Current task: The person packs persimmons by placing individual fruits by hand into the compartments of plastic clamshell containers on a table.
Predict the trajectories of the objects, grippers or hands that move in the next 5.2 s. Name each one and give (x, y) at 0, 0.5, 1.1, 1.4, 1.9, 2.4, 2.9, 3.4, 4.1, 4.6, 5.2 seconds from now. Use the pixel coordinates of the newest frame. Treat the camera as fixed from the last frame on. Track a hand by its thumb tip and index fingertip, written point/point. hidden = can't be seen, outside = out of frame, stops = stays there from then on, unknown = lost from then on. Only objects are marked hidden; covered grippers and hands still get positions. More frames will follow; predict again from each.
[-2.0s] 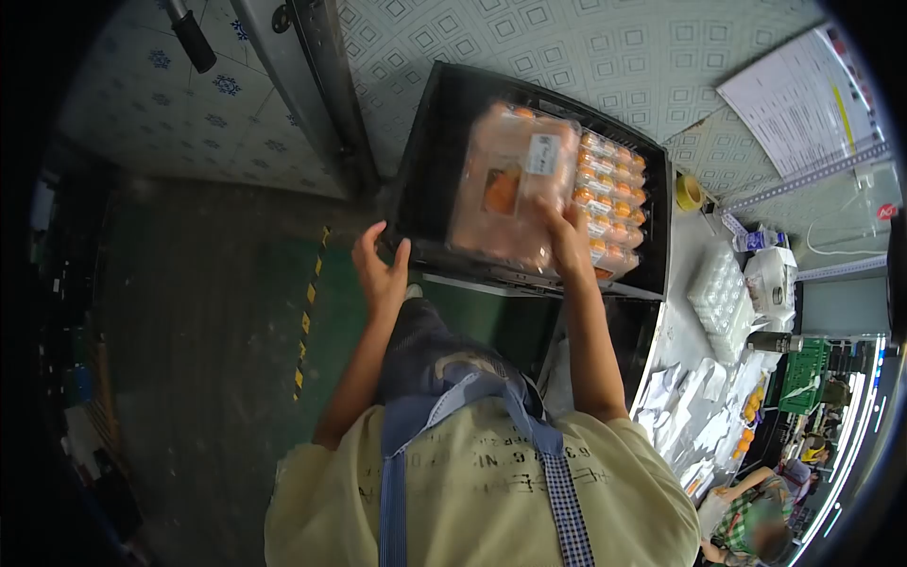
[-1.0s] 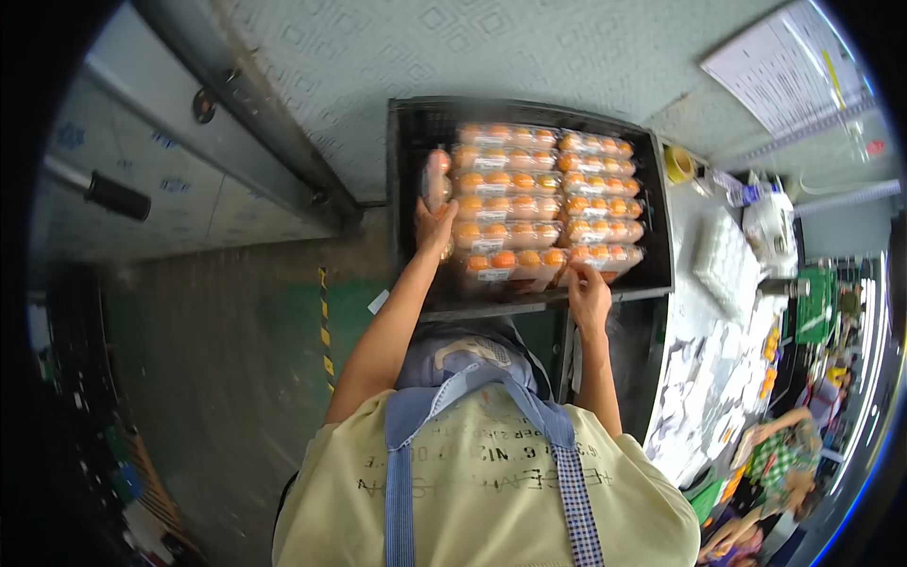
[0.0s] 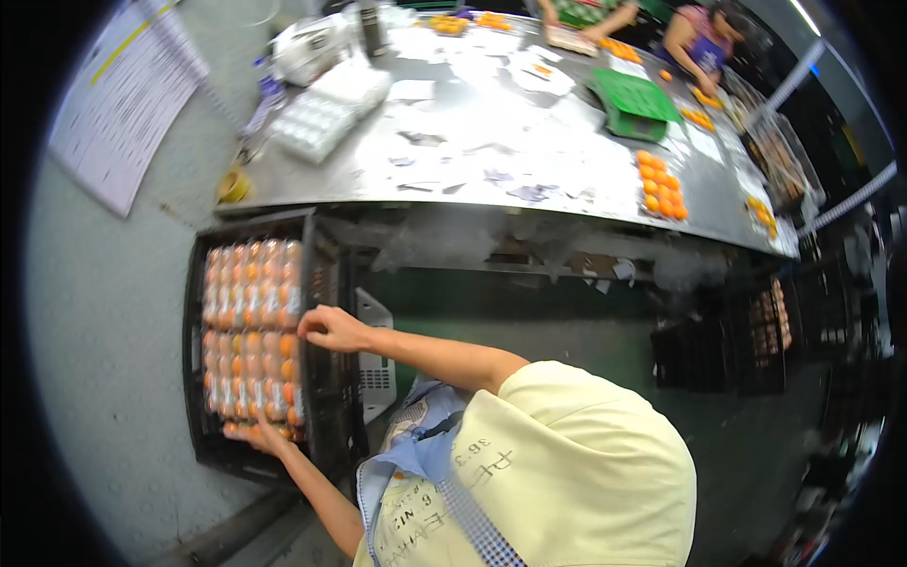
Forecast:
open clear clamshell container: (638, 184) (638, 184) (638, 184) (638, 184) (643, 175) (701, 175) (717, 182) (711, 182) (703, 184) stops
deep orange persimmon: (658, 163) (658, 163) (658, 163) (658, 163) (659, 164) (717, 177) (734, 206) (728, 210) (728, 211) (734, 187) (738, 192)
orange persimmon: (643, 157) (643, 157) (643, 157) (643, 157) (652, 157) (711, 167) (733, 192) (731, 194) (723, 198) stops
orange persimmon: (666, 208) (666, 208) (666, 208) (666, 208) (670, 206) (718, 206) (712, 197) (701, 188) stops
orange persimmon: (660, 177) (660, 177) (660, 177) (660, 177) (663, 179) (717, 186) (727, 204) (722, 201) stops
orange persimmon: (646, 172) (646, 172) (646, 172) (646, 172) (655, 170) (711, 175) (726, 189) (722, 189) (714, 192) stops
orange persimmon: (649, 187) (649, 187) (649, 187) (649, 187) (656, 185) (709, 185) (718, 187) (712, 183) (705, 187) stops
yellow-orange persimmon: (652, 203) (652, 203) (652, 203) (652, 203) (657, 202) (707, 196) (710, 185) (701, 178) (694, 181) stops
left hand: (255, 405)/(242, 412) (457, 272)/(437, 260) (628, 199)/(624, 207) (617, 197)/(615, 202) (638, 183)/(634, 186) (698, 168)/(691, 173) (706, 157)/(697, 157) (697, 190)/(690, 185) (696, 192)/(691, 187) (742, 186)/(733, 178) (742, 194)/(740, 176)
right hand: (310, 336)/(304, 334) (626, 322)/(623, 320) (682, 234)/(679, 231) (691, 196)/(689, 194) (676, 182)/(673, 186) (730, 197)/(728, 201) (736, 224)/(733, 229) (736, 219)/(735, 225) (733, 211)/(729, 207) (742, 195)/(739, 180) (740, 185)/(734, 181)

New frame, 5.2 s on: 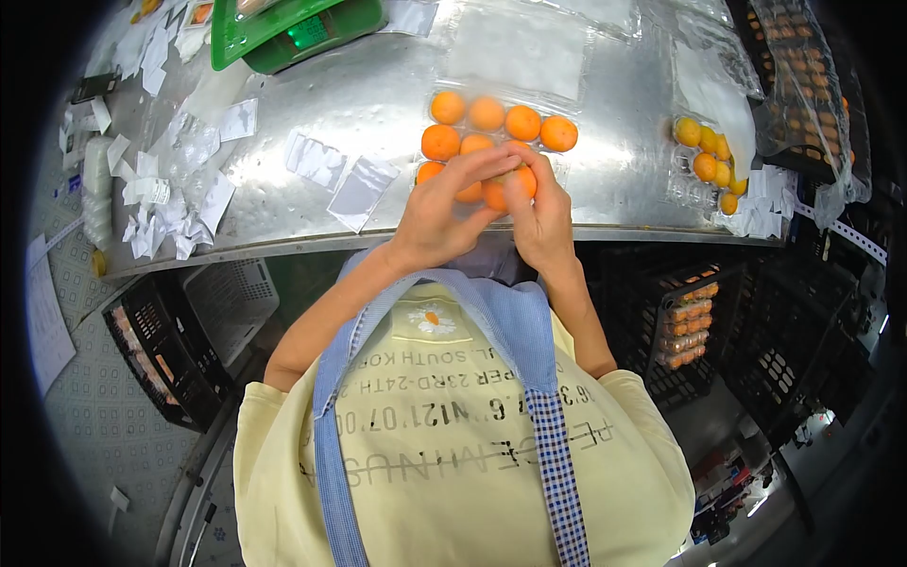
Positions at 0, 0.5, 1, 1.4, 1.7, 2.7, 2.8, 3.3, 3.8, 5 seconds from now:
deep orange persimmon: (516, 181) (474, 168) (474, 165) (515, 159) (490, 165) (187, 165) (192, 159) stops
white foam sheet: hidden hidden hidden hidden hidden (186, 107) (186, 107) (186, 107) (208, 92) (232, 166)
left hand: (500, 209)/(506, 152) (443, 140)/(495, 133) (447, 138)/(500, 162) (490, 182)/(480, 132) (488, 202)/(480, 128) (196, 172)/(174, 159) (200, 168)/(181, 152) (206, 161)/(186, 154) (231, 95)/(225, 85) (248, 165)/(285, 101)
right hand: (502, 177)/(513, 146) (557, 153)/(527, 146) (484, 195)/(499, 138) (542, 158)/(510, 146) (519, 158)/(488, 162) (389, 189)/(393, 177) (386, 193)/(392, 180) (385, 201)/(388, 188) (392, 199)/(393, 186) (249, 191)/(229, 139)

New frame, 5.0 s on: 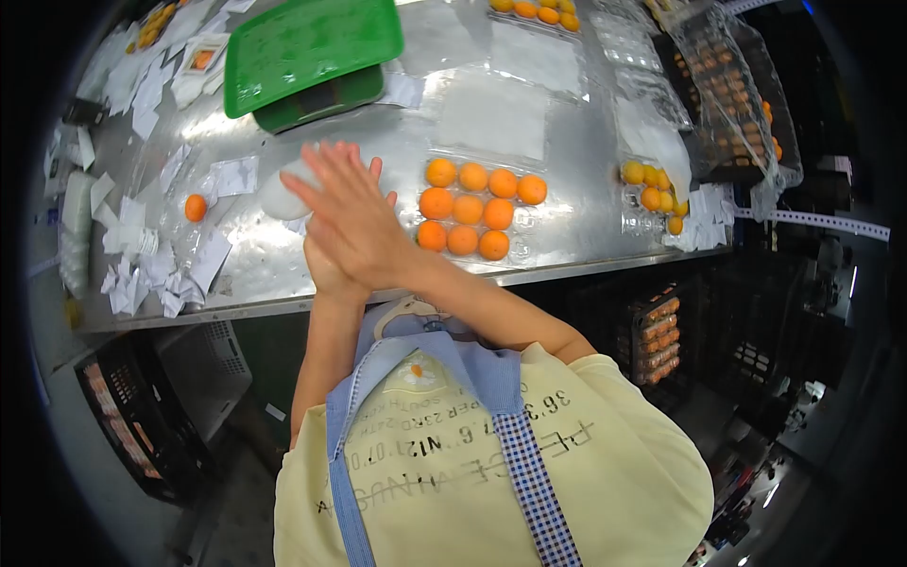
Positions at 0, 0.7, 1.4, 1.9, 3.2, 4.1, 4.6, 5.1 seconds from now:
white foam sheet: (305, 196) (373, 206) (274, 230) (277, 232) (310, 238) stops
orange persimmon: (531, 190) (531, 190) (531, 190) (537, 187) (802, 105) hidden hidden hidden
orange persimmon: (437, 203) (437, 203) (437, 203) (437, 203) (437, 203) (437, 203) (437, 212) (443, 220)
left hand: (312, 200)/(339, 150) (352, 137)/(374, 107) (281, 229)/(249, 220) (286, 225)/(264, 220) (454, 228)/(456, 202) (408, 229)/(408, 215) (412, 233)/(412, 217) (429, 230)/(432, 202)
right hand: (313, 222)/(293, 173) (361, 265)/(347, 194) (536, 207)/(552, 173) (536, 201)/(548, 173) (790, 111)/(779, 101) (438, 217)/(433, 189) (443, 224)/(442, 194) (445, 239)/(452, 197)

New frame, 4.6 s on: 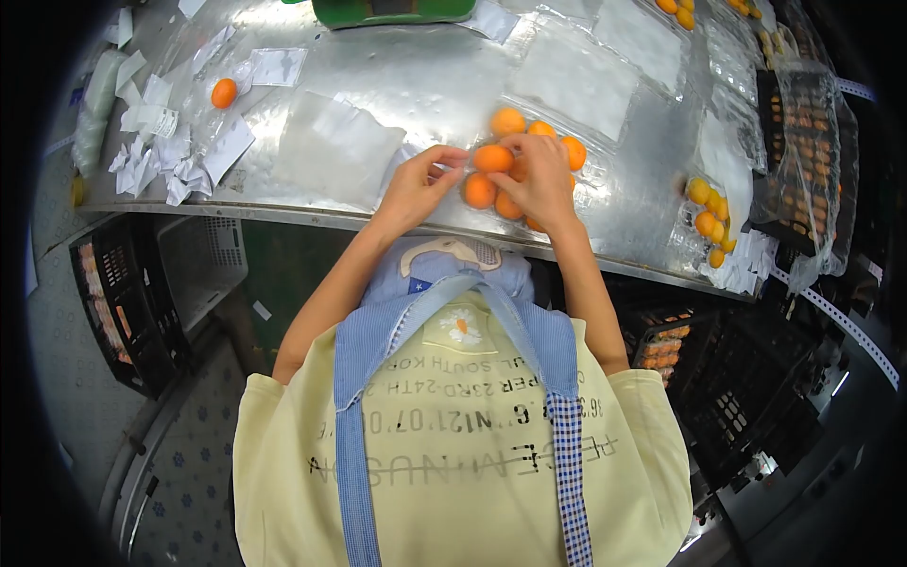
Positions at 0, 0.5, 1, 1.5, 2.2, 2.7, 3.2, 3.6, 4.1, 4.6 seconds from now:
orange persimmon: (492, 159) (500, 172) (813, 131) hidden hidden hidden hidden hidden hidden hidden
orange persimmon: (561, 183) (561, 183) (561, 183) (561, 183) (561, 183) (569, 195) (532, 189) (518, 187) (517, 193) (527, 205)
left hand: (460, 174)/(465, 156) (486, 181)/(496, 149) (487, 183)/(494, 171) (463, 161)/(467, 153) (461, 185)/(457, 186) (462, 164)/(463, 140) (524, 218)/(528, 167) (512, 215)/(516, 161) (512, 221)/(516, 166) (519, 216)/(527, 179)
right hand: (497, 175)/(507, 143) (500, 195)/(523, 152) (823, 154)/(816, 135) (637, 146)/(636, 134) (552, 197)/(574, 175) (563, 202)/(584, 186) (568, 192)/(555, 181) (535, 201)/(540, 178) (546, 197)/(542, 181) (553, 183)/(542, 189)

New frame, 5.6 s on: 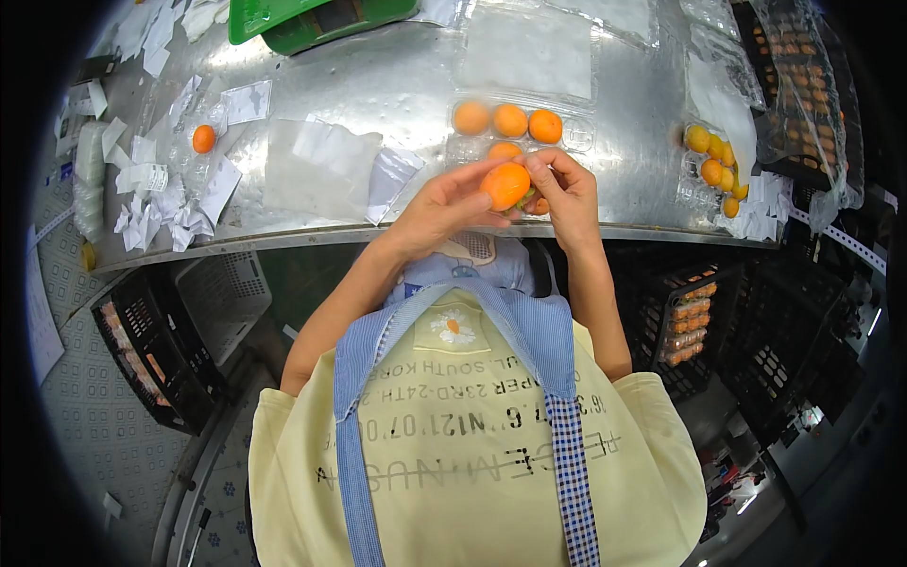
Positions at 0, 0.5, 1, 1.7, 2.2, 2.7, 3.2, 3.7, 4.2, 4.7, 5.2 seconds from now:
orange persimmon: (506, 186) (490, 175) (504, 174) (498, 185) (507, 194) (585, 169) (576, 167) stops
orange persimmon: (546, 126) (546, 126) (546, 126) (546, 126) (546, 126) (546, 126) (546, 126) (545, 126) (593, 133) (565, 141) (590, 134)
left hand: (493, 197)/(508, 161) (491, 199)/(487, 147) (483, 194)/(488, 150) (495, 211)/(502, 161) (500, 223)/(508, 170) (453, 173)/(449, 141) (444, 177)/(443, 156) stops
right hand: (531, 159)/(519, 161) (486, 199)/(511, 157) (505, 192)/(515, 154) (519, 170)/(504, 166) (519, 202)/(521, 180) (583, 186)/(594, 152) (580, 186)/(584, 147) (546, 140)/(554, 108) (592, 147)/(598, 109) (557, 157)/(581, 121) (576, 150)/(609, 124)

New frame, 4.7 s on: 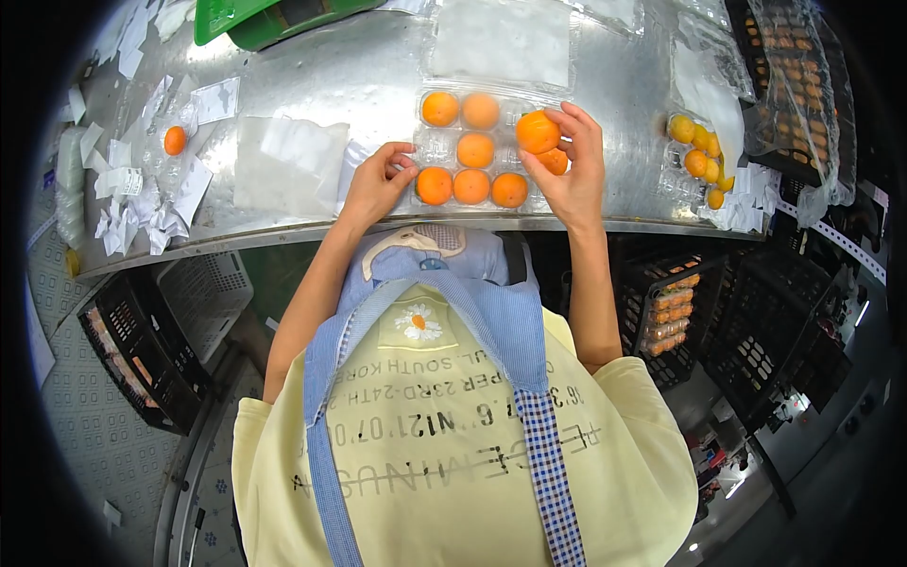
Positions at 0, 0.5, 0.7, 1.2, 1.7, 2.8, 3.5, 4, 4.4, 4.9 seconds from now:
orange persimmon: (537, 132) (566, 125) (572, 123) (522, 117) stops
orange persimmon: (480, 111) (480, 111) (480, 111) (480, 111) (480, 111) (502, 147) (545, 132) hidden hidden hidden
right hand: (528, 150)/(554, 111) (549, 142)/(585, 114) (563, 138)/(584, 111) (533, 136)/(528, 100) (491, 116)/(492, 88) (527, 136)/(485, 109) (548, 125)/(542, 109) (851, 113)/(843, 96) (448, 121)/(448, 84) (443, 125)/(456, 86)

